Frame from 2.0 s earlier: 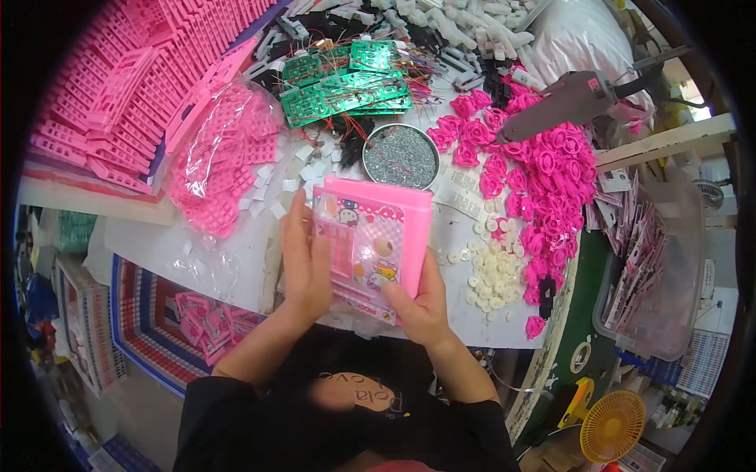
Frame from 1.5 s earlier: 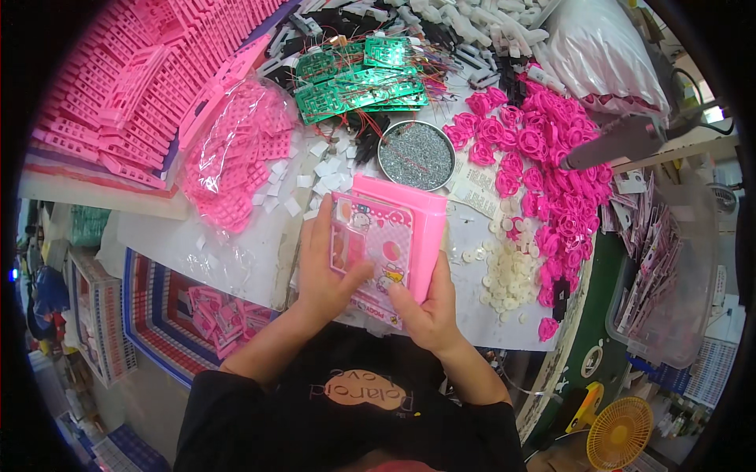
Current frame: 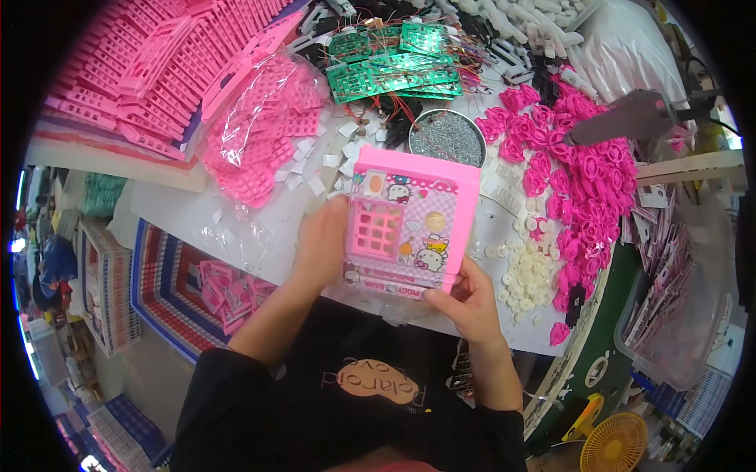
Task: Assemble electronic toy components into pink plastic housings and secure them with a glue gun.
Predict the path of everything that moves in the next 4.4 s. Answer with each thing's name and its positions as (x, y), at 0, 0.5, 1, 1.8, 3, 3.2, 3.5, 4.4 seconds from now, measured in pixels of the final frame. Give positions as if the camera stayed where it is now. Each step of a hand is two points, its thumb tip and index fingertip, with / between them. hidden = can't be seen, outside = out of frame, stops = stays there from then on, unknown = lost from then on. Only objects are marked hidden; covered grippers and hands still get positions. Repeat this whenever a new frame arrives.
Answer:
pink plastic toy housing panel: (408, 227) (419, 226) (437, 214) (425, 242) (419, 235) (414, 236) stops
clear plastic cover plate: (402, 235) (414, 233) (423, 234) hidden hidden hidden hidden hidden
left hand: (338, 199)/(357, 211) (352, 188)/(368, 205) (377, 179)/(385, 175) (392, 299)/(416, 272) (410, 276)/(413, 263) (398, 275)/(402, 268) (402, 275)/(406, 266) (402, 280)/(417, 267)
right hand: (426, 294)/(430, 249) (426, 298)/(432, 257) (470, 235)/(461, 223) (442, 290)/(444, 254) (454, 251)/(457, 245) (441, 259)/(442, 253) stops

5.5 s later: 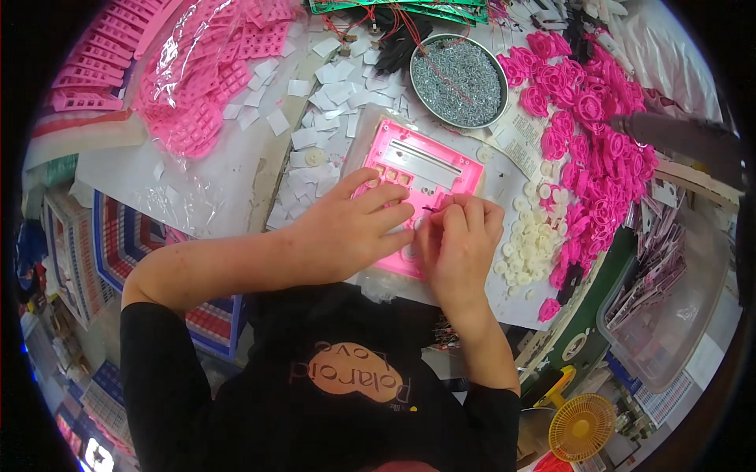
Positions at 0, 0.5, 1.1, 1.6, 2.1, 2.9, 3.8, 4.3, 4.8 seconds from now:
gray electric screwdriver: (683, 138) (683, 138) (676, 153) (590, 323) (576, 333) (524, 287) (685, 131) stops
pink keypad button sheet: hidden hidden hidden hidden hidden hidden (328, 113) (369, 269) (387, 190)
left hand: (378, 248)/(405, 233) (380, 245)/(406, 233) (468, 96)/(459, 89) (423, 254)/(428, 250) (415, 253)/(427, 240) (395, 248)/(402, 237) (295, 109)/(303, 120) (350, 261)/(360, 265) (324, 222)/(321, 220)
right hand: (429, 224)/(440, 213) (430, 222)/(442, 213) (645, 145)/(649, 91) (533, 342)/(572, 275) (497, 338)/(539, 287) (431, 257)/(458, 235) (591, 260)/(660, 266) (382, 293)/(376, 281) (399, 187)/(408, 154)

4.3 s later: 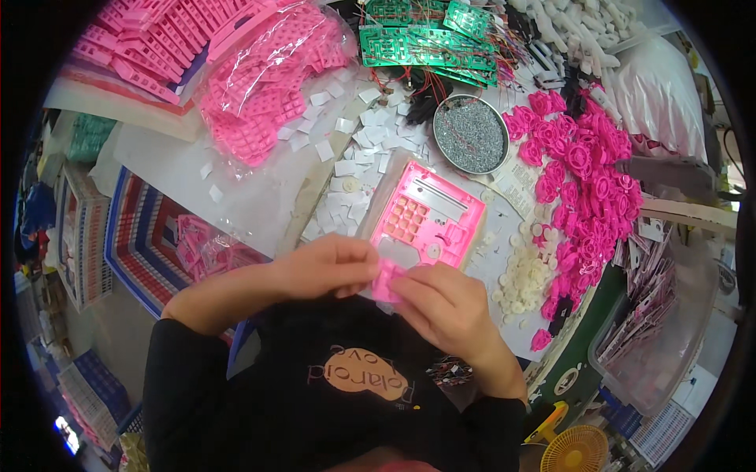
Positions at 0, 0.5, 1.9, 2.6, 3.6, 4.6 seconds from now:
pink keypad button sheet: (387, 281) (404, 219) stops
brown-backed circuit board with wires: hidden hidden (421, 22) (366, 205) (361, 192) (360, 243)
left hand: (372, 273)/(379, 279) (352, 239)/(349, 238) (419, 28)/(390, 33) (362, 222)/(369, 183) (355, 198)/(372, 184) (355, 255)/(375, 238)
right hand: (398, 298)/(396, 284) (416, 218)/(425, 191) (406, 280)/(427, 200) (422, 233)/(415, 205) (476, 215)/(462, 210) (479, 332)/(470, 339)

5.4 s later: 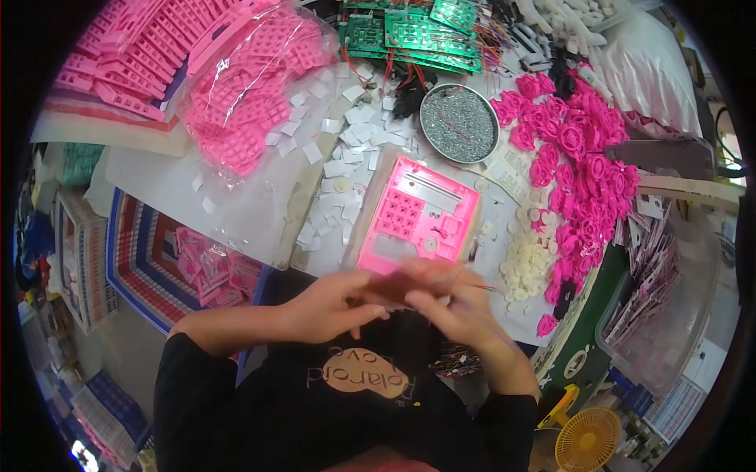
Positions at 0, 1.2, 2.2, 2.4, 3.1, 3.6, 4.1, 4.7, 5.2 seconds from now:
gray electric screwdriver: (667, 156) (667, 156) (667, 156) (667, 156) (577, 233) (521, 255) (527, 226) (586, 237) (571, 196)
brown-backed circuit board with wires: (387, 288) (404, 211) (402, 215) (413, 218) (408, 213) (410, 213) (412, 213) (404, 216) (404, 216)
left hand: (378, 316)/(396, 286) (386, 278)/(392, 234) (474, 119)/(469, 115) (416, 208)/(417, 202) (395, 241)/(399, 235) (396, 243)/(398, 235) (393, 242)/(399, 237) (434, 145)/(425, 137) (432, 94)/(430, 88)
right hand: (409, 299)/(402, 262) (398, 263)/(404, 222) (404, 261)/(406, 219) (406, 262)/(408, 222) (538, 234)/(539, 180) (454, 258)/(466, 225) (470, 213)/(481, 191) (543, 229)/(542, 189) (508, 179)/(521, 164)

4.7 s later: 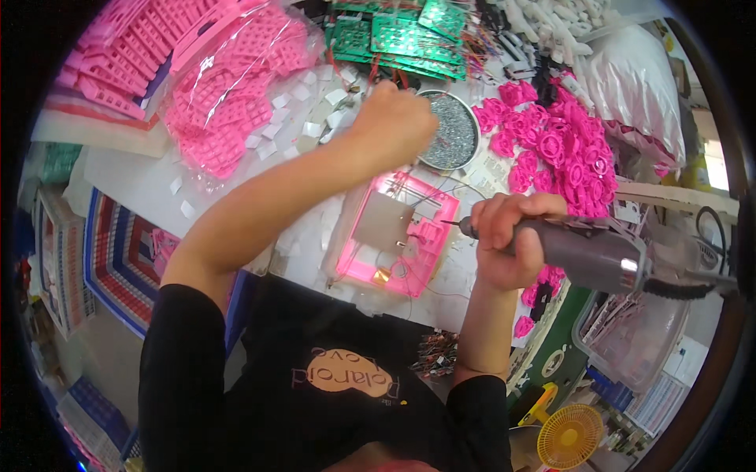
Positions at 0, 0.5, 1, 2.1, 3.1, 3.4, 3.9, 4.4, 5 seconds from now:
gray electric screwdriver: (567, 248) (569, 226) (567, 283) (504, 256) (499, 274) (487, 220) (459, 203) (619, 198) (619, 198)
left hand: (418, 154)/(410, 146) (417, 102)/(415, 95) (391, 239)/(396, 236) (437, 117)/(426, 115) (374, 248)/(372, 243) (368, 257)/(369, 243) (373, 283)/(376, 266) (381, 279)/(378, 274) (379, 284)/(382, 276)
right hand: (527, 240)/(527, 203) (494, 191)/(506, 177) (446, 242)/(458, 223) (435, 257)/(444, 229) (445, 281)/(444, 237) (434, 216)/(437, 191) (386, 194)/(405, 181) (463, 227)/(511, 183) (396, 278)/(404, 275)

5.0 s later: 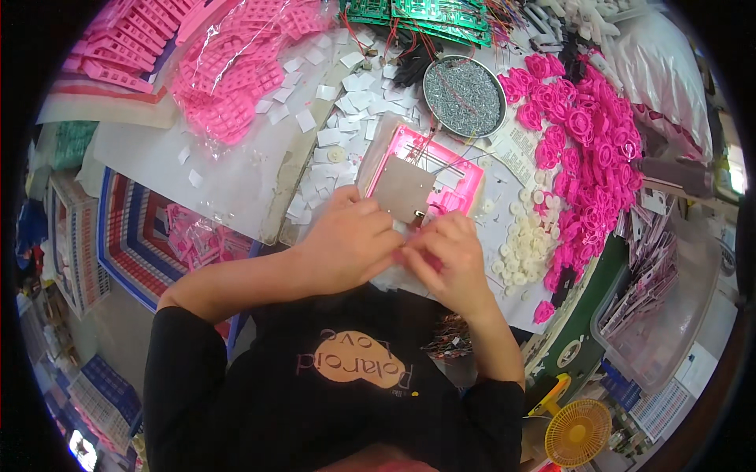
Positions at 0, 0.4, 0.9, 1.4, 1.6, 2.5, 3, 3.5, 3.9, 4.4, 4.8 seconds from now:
left hand: (390, 257)/(393, 248) (380, 244)/(390, 240) (379, 236)/(382, 225) (377, 220)/(388, 208) (370, 214)/(384, 202) (371, 226)/(374, 221) (382, 225)/(379, 225) (386, 234)/(383, 232) (381, 227)/(379, 220) (387, 219)/(393, 211) (382, 227)/(387, 219)
right hand: (408, 251)/(417, 248) (409, 234)/(397, 206) (398, 226)/(394, 197) (396, 220)/(401, 191) (397, 222)/(402, 192) (395, 221)/(399, 202) (397, 232)/(401, 217) (398, 235)/(404, 229) (397, 240)/(403, 229) (395, 238)/(398, 228) (394, 250)/(396, 236)

